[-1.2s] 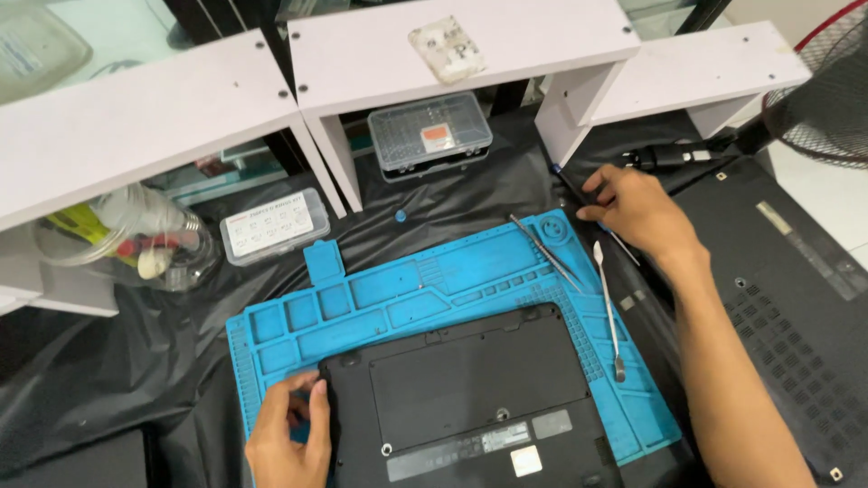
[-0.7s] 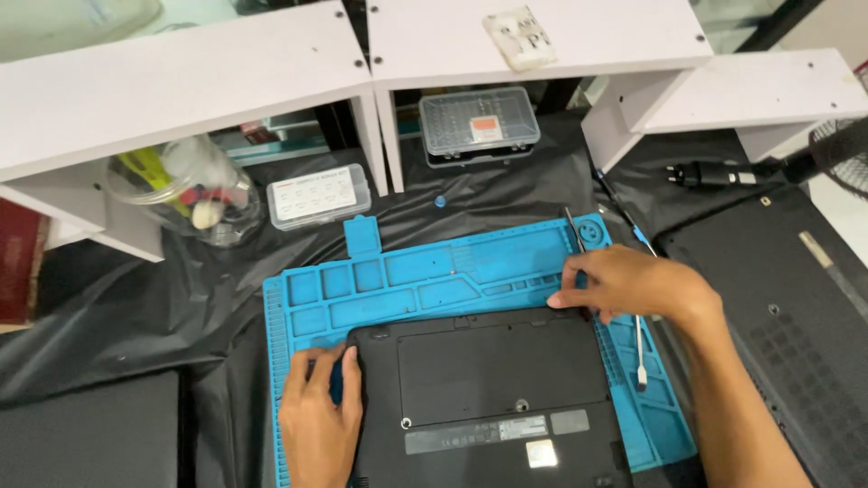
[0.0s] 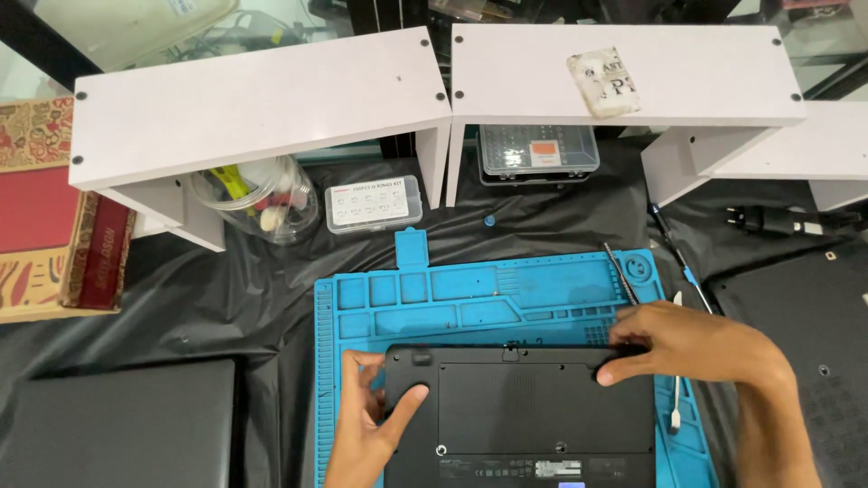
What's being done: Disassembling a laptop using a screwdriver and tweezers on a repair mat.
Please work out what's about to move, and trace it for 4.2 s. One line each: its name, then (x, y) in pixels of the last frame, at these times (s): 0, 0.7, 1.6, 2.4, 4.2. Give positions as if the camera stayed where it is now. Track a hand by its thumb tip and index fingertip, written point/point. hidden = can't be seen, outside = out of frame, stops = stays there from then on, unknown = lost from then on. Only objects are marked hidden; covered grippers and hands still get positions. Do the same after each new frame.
black laptop with red trim: (521, 423) (519, 365) (480, 374) (496, 336) (433, 322)
left hand: (416, 387)/(381, 361) (369, 381)/(349, 328) (340, 399)/(354, 349) (330, 346)/(338, 309) (336, 362)/(344, 313)
right hand: (599, 380)/(617, 349) (673, 373)/(707, 330) (704, 413)/(689, 352) (721, 374)/(712, 320) (609, 369)/(603, 330)

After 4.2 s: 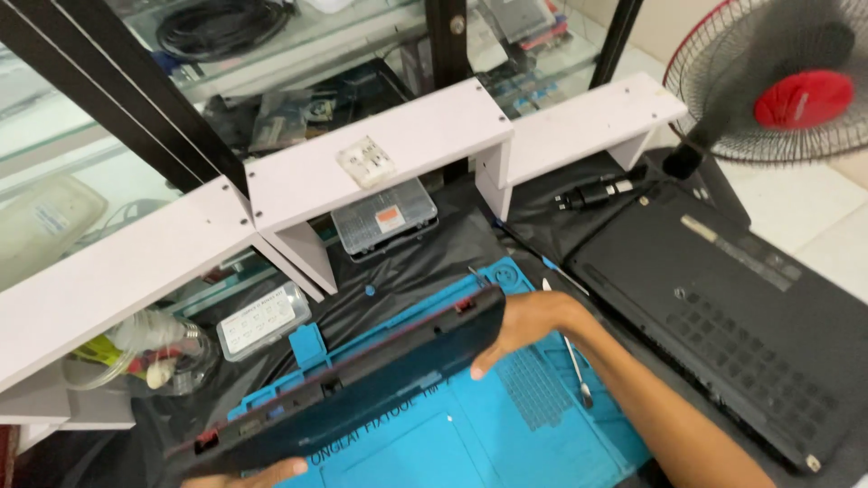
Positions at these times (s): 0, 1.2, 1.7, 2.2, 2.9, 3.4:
black laptop with red trim: (346, 400) (351, 358) (398, 327) (376, 288) (264, 219) (255, 203)
right hand: (479, 371)/(472, 340) (502, 342)/(473, 295) (531, 310)/(494, 298) (556, 355)/(481, 369) (543, 332)/(470, 340) (535, 361)/(464, 368)

